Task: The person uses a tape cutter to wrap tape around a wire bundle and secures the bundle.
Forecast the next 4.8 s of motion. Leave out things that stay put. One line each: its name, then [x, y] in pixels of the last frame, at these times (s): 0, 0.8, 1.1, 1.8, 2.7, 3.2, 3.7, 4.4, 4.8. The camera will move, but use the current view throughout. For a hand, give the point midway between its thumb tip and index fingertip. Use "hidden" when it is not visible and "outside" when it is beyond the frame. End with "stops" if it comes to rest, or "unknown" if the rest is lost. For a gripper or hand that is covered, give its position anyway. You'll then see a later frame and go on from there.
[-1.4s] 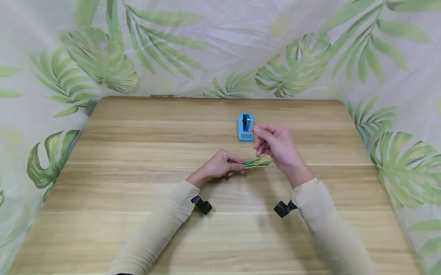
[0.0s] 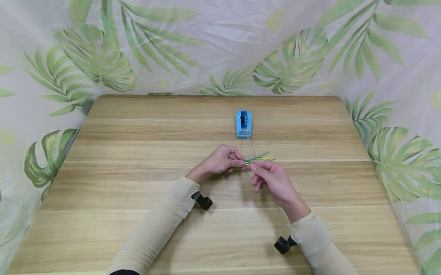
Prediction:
right hand: [240, 167] [240, 172] [239, 173] [238, 171] [240, 174] [240, 171] [241, 170] [246, 164] [250, 161]

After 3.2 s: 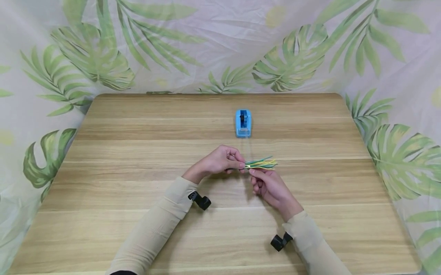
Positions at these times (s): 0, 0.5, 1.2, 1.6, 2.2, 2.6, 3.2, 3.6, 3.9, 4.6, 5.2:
right hand: [240, 170] [240, 169] [246, 163] [250, 160] [248, 163] stops

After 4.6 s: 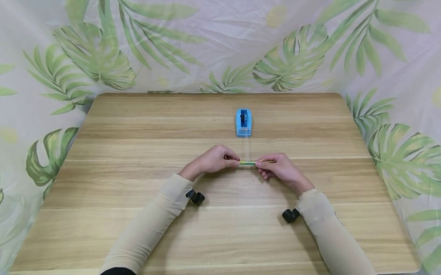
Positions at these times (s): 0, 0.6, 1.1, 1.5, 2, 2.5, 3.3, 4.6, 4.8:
right hand: [247, 164] [247, 162] [247, 162] [247, 162] [247, 159] stops

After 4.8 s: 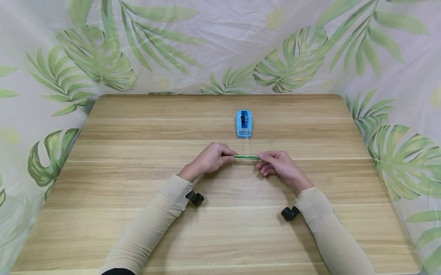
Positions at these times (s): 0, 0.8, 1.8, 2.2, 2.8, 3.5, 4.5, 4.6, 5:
right hand: [249, 157] [249, 157] [249, 155] [249, 152] [248, 155] [249, 154] [252, 148] [251, 147] [249, 151]

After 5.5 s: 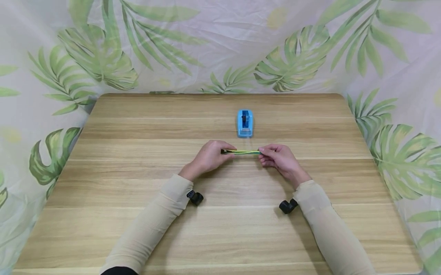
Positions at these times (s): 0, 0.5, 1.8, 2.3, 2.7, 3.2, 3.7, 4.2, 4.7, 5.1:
green and yellow wire bundle: [246, 152] [246, 154] [246, 146] [247, 142] [247, 140] [247, 137] [245, 142] stops
clear tape strip: [247, 144] [247, 144] [248, 140] [248, 138] [249, 136] [248, 134] [248, 138] stops
left hand: [229, 154] [223, 153] [223, 147] [225, 143] [224, 141] [224, 138] [224, 142] [223, 144] [223, 141] [221, 138]
right hand: [250, 150] [250, 150] [252, 143] [253, 140] [254, 137] [254, 135] [253, 141] [250, 147] stops

